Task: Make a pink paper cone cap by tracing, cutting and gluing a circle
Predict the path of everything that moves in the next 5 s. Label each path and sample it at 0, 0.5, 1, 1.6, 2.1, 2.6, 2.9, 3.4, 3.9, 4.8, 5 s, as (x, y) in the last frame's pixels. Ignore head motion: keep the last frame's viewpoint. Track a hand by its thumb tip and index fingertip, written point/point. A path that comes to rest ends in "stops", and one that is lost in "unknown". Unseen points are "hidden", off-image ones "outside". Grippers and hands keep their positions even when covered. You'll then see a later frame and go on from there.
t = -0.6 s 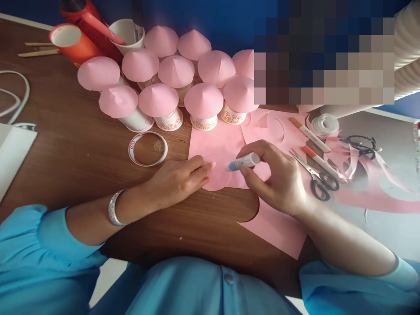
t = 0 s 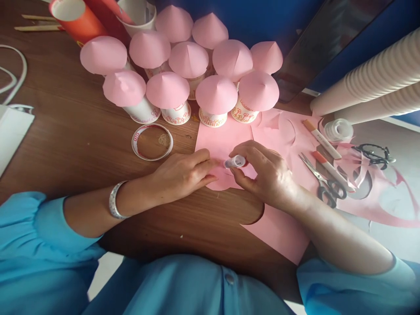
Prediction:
white glue stick: (235, 162) (238, 163) (247, 166) (235, 161) (257, 159) (252, 163) (231, 162) (245, 164) (249, 163) (244, 167) (264, 163)
right hand: (235, 163)/(230, 162) (236, 166)/(233, 165) (247, 167)/(243, 166) (230, 163)/(231, 161) (248, 162)/(248, 159) (248, 164)/(245, 163) (231, 162)/(230, 161) (242, 164)/(239, 163) (244, 164)/(241, 163) (245, 166)/(241, 167) (254, 164)/(252, 161)

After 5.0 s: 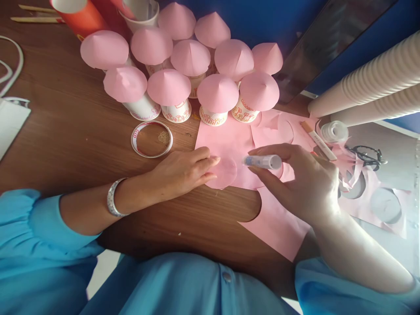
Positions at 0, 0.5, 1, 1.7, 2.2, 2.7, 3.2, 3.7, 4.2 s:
white glue stick: (263, 162) (272, 160) (270, 154) (257, 154) (257, 153) (256, 153) (266, 147) (266, 149) (263, 154)
pink paper circle: (219, 171) (218, 171) (228, 175) stops
left hand: (213, 173)/(216, 160) (212, 171)/(215, 161) (248, 168)/(246, 150) (269, 162)/(249, 156) (268, 164)/(254, 153) (265, 158)/(254, 150) (247, 145)/(252, 138) (256, 142)/(260, 143) (253, 137)/(257, 149)
right hand: (253, 163)/(251, 160) (263, 162)/(268, 156) (296, 154)/(274, 153) (266, 171)/(264, 163) (278, 166)/(272, 158) (275, 162)/(270, 155) (284, 155)/(283, 151) (288, 160)/(283, 155) (280, 164)/(284, 160)

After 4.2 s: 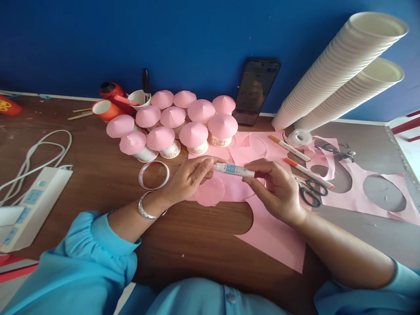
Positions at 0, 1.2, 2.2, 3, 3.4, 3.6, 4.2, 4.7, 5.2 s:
white glue stick: (234, 170) (233, 164) (256, 146) stops
pink paper circle: (209, 191) (209, 191) (210, 191) (208, 192) (209, 191) (209, 191) (227, 175) (230, 173) (229, 180)
left hand: (215, 161)/(228, 167) (224, 173)/(225, 144) (206, 185)/(208, 176) (204, 185)/(204, 180) (206, 185)/(205, 181) (204, 184)/(203, 180) (226, 175)/(217, 162) (225, 170)/(218, 172) (224, 176)/(214, 184)
right hand: (245, 175)/(245, 172) (246, 168)/(245, 165) (263, 156)/(257, 148) (268, 118)/(251, 103) (269, 119)/(252, 107) (271, 120)/(254, 109) (238, 175)/(238, 174) (243, 173)/(247, 178) (238, 178)/(243, 184)

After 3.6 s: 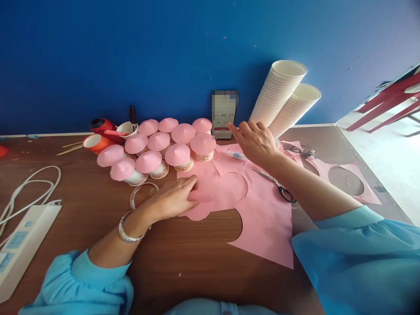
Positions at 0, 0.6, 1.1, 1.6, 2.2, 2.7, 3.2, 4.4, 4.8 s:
pink paper circle: (197, 204) (206, 185) (211, 184) (210, 189) (212, 197) (212, 200) (213, 197) (212, 201) (212, 194)
left hand: (194, 198)/(192, 195) (207, 187)/(200, 176) (207, 182)/(203, 185) (207, 188)/(200, 196) (212, 194)/(199, 200) (214, 197)/(204, 204) (212, 195)/(206, 199) (216, 191)/(205, 199) (211, 188)/(209, 195)
right hand: (242, 135)/(228, 127) (217, 185)/(219, 184) (222, 182)/(228, 186) (218, 187)/(225, 192) (217, 190)/(224, 193) (216, 194)/(219, 186) (216, 196)/(220, 183) (211, 194)/(218, 203) (220, 185)/(224, 194)

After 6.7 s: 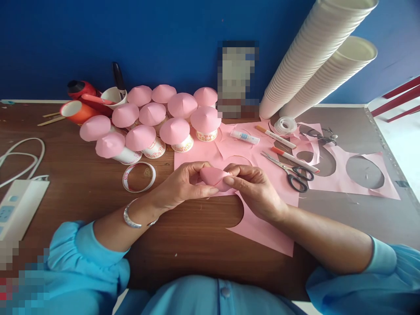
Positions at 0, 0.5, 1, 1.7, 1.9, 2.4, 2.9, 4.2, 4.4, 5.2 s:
left hand: (223, 191)/(216, 186) (219, 174)/(208, 183) (220, 172)/(207, 183) (225, 191)/(217, 185) (222, 192)/(221, 184) (220, 192)/(220, 183) (221, 191)/(213, 188) (223, 184)/(203, 190) (220, 188)/(209, 190) (218, 182)/(211, 188)
right hand: (223, 177)/(224, 186) (220, 177)/(224, 186) (215, 181)/(220, 189) (221, 175)/(225, 185) (222, 173)/(226, 185) (224, 172)/(229, 182) (218, 181)/(226, 190) (219, 180)/(225, 188) (220, 178)/(226, 187) (220, 176)/(227, 186)

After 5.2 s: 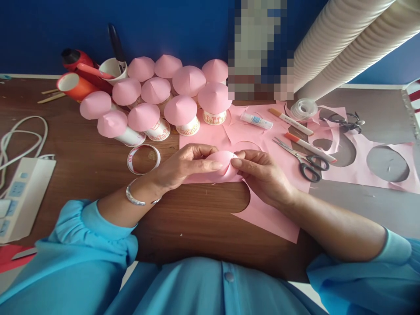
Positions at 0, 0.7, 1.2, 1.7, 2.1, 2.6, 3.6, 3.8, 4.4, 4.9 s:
left hand: (227, 166)/(219, 172) (227, 174)/(225, 175) (231, 175)/(225, 176) (231, 173)/(217, 176) (233, 176)/(221, 179) (233, 179)/(217, 180) (232, 172)/(217, 176) (229, 168)/(215, 173) (226, 160)/(213, 168) (231, 169)/(208, 173)
right hand: (230, 159)/(235, 170) (229, 158)/(236, 170) (226, 159)/(233, 171) (230, 157)/(234, 175) (226, 163)/(237, 179) (221, 170)/(232, 178) (230, 157)/(240, 178) (231, 156)/(239, 178) (222, 169)/(235, 179) (226, 165)/(237, 176)

